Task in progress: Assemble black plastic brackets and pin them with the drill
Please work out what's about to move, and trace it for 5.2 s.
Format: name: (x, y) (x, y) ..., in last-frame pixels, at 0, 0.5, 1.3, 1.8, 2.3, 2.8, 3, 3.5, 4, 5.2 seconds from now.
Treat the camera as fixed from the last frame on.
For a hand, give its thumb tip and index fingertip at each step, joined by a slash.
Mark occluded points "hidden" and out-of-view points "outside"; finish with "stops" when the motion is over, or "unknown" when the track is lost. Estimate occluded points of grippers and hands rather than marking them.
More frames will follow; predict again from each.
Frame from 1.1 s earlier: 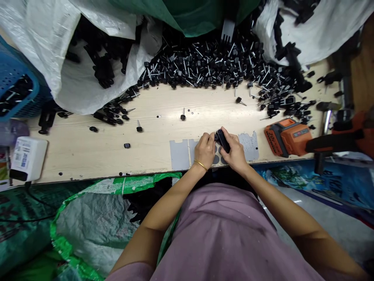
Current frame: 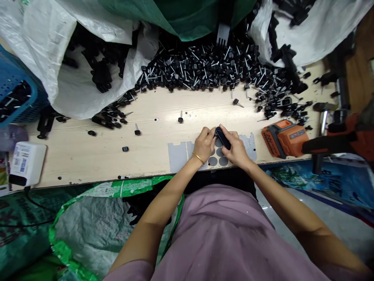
black plastic channel bar: (223, 138) (222, 138) (224, 137) (223, 137) (210, 137) (205, 130) (200, 129) (209, 139) (215, 153) (222, 171)
black ball-end arm: (214, 136) (212, 130) (215, 130) (214, 130) (192, 133) (205, 158) (204, 156) (216, 169) (221, 190) (223, 208)
black forked arm: (290, 67) (290, 67) (290, 67) (290, 67) (290, 67) (245, 86) (233, 130) (231, 118) (234, 124) (246, 143)
left hand: (217, 137)/(218, 129) (211, 132)/(217, 123) (218, 132)/(220, 122) (218, 132)/(220, 122) (200, 140)/(201, 125) (206, 136)/(202, 131) (202, 134)/(199, 126) (215, 144)/(213, 134) (221, 160)/(221, 146) (220, 177)/(223, 163)
right hand: (224, 147)/(220, 125) (224, 147)/(219, 124) (224, 146)/(221, 121) (224, 145)/(222, 121) (258, 87)/(274, 70) (262, 95)/(257, 84) (244, 126)/(233, 124) (225, 132)/(231, 132) (229, 131)/(222, 140) (235, 150)/(232, 157)

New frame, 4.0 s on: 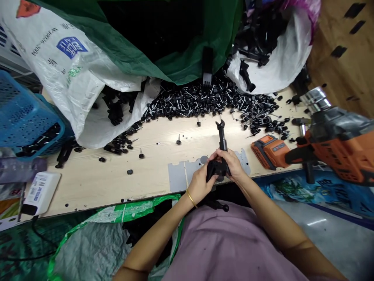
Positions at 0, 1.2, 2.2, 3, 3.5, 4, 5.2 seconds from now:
black plastic channel bar: (210, 169) (218, 187) (204, 162) (203, 163) (195, 165) (196, 163) (196, 162)
black ball-end arm: (217, 205) (221, 224) (183, 167) (184, 173) (184, 176) stops
black forked arm: (223, 144) (235, 159) (231, 154) (232, 155) (228, 157) (225, 159) (231, 157)
black knob bolt: (179, 142) (179, 142) (179, 142) (179, 142) (179, 142) (179, 142) (175, 168)
black knob bolt: (199, 123) (199, 123) (199, 123) (199, 123) (199, 123) (198, 122) (214, 158)
left hand: (216, 176)/(215, 162) (217, 192)/(218, 179) (202, 163)/(208, 155) (198, 172)/(194, 157) (190, 175)/(180, 163) (173, 153)/(177, 146) (173, 165)/(175, 164)
right hand: (218, 150)/(214, 157) (226, 166)/(224, 172) (212, 167)/(209, 155) (214, 169)/(210, 153) (192, 167)/(185, 163) (195, 131)/(189, 129) (211, 161)/(209, 155)

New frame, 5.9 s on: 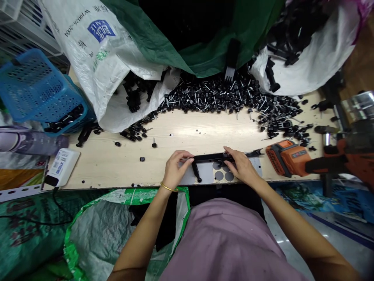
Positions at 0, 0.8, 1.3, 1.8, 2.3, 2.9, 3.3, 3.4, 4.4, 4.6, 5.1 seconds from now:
black plastic channel bar: (210, 157) (211, 157) (208, 156) (209, 157) (211, 181) (216, 190) (219, 193) (226, 205) (229, 189) (207, 136) (210, 120)
black ball-end arm: (196, 172) (195, 165) (196, 169) (194, 177) (178, 167) (204, 195) (185, 189) (179, 187) hidden hidden hidden
black forked arm: (244, 156) (246, 159) (245, 158) (244, 159) (228, 180) (233, 193) (234, 191) (240, 191) hidden hidden hidden
black plastic channel bar: (232, 60) (232, 60) (232, 60) (232, 60) (232, 60) (232, 60) (232, 60) (232, 60) (232, 60) (232, 60) (232, 50)
left hand: (194, 160)/(194, 157) (198, 162)/(193, 153) (197, 163)/(192, 148) (202, 178)/(212, 157) (209, 182)/(216, 163) (229, 216)/(225, 183) (227, 212)/(223, 174) (222, 208)/(223, 178) (240, 201)/(231, 175) (227, 141)/(223, 127) (232, 126)/(226, 113)
right hand: (227, 162)/(224, 148) (226, 162)/(225, 151) (226, 163)/(223, 152) (222, 165)/(219, 153) (227, 185)/(233, 178) (221, 209)/(232, 206) (227, 207)/(235, 196) (233, 202)/(240, 191) unknown

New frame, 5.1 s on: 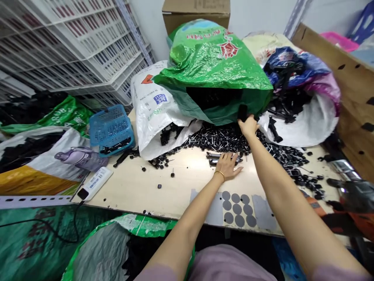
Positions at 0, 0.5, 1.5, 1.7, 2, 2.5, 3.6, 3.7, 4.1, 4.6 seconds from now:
black plastic channel bar: (243, 113) (255, 167) (256, 204) (245, 197) (243, 197) (243, 199) (241, 197) (242, 197) (241, 196) (241, 203)
left hand: (243, 168)/(237, 155) (213, 154)/(209, 143) (233, 194)/(232, 190) (234, 195)/(234, 188) (235, 194)/(234, 186) (235, 194)/(234, 187) (234, 195)/(236, 185) (234, 194)/(234, 184) (234, 193)/(236, 184) (228, 195)/(227, 177)
right hand: (239, 121)/(247, 118) (251, 170)/(254, 160) (254, 200)/(254, 187) (243, 203)/(244, 188) (241, 202)/(239, 189) (240, 203)/(238, 189) (239, 203)/(237, 187) (239, 203)/(237, 187) (240, 202)/(237, 184) (259, 159)/(264, 150)

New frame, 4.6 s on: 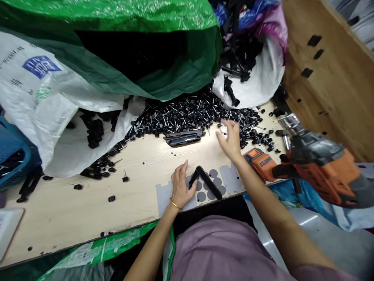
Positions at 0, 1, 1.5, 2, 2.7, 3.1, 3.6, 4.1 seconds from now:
black plastic channel bar: (209, 183) (184, 172) (201, 178) (259, 251) (200, 201) (204, 202) (208, 206) (201, 181)
black ball-end arm: (193, 179) (190, 197) (200, 207) (205, 219) (213, 241) (214, 242) (213, 245) (188, 198)
black forked arm: (231, 91) (213, 159) (221, 154) (190, 178) (216, 172) (215, 171) (223, 174) (226, 172)
left hand: (196, 180)/(189, 163) (188, 175)/(188, 165) (208, 182)/(207, 177) (225, 217)/(227, 201) (209, 204)/(206, 194) (209, 206)/(209, 194) (208, 212)/(211, 195) (200, 180)/(206, 174)
right hand: (219, 133)/(222, 121) (216, 156)/(221, 159) (214, 166)/(215, 169) (197, 189)/(197, 195) (210, 186)/(205, 191) (210, 188)/(205, 196) (212, 190)/(209, 198) (220, 189)/(221, 192)

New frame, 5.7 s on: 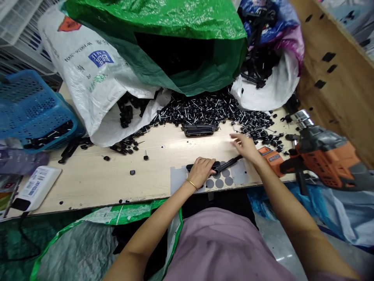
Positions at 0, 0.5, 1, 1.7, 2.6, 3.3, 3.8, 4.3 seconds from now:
black knob bolt: hidden (177, 123) (166, 146) (180, 168) (185, 168) (185, 170) hidden hidden
black knob bolt: hidden (227, 136) (228, 145) (227, 150) (222, 161) hidden hidden hidden
left hand: (217, 173)/(218, 161) (176, 127)/(178, 119) (166, 149)/(167, 144) (180, 168)/(185, 166) (190, 171)/(191, 164) (190, 172)/(191, 166) (196, 171)/(188, 159) (194, 171)/(187, 157)
right hand: (230, 142)/(227, 135) (227, 137)/(226, 134) (231, 146)/(228, 145) (226, 152)/(226, 148) (220, 165)/(221, 163) (223, 172)/(220, 159) stops

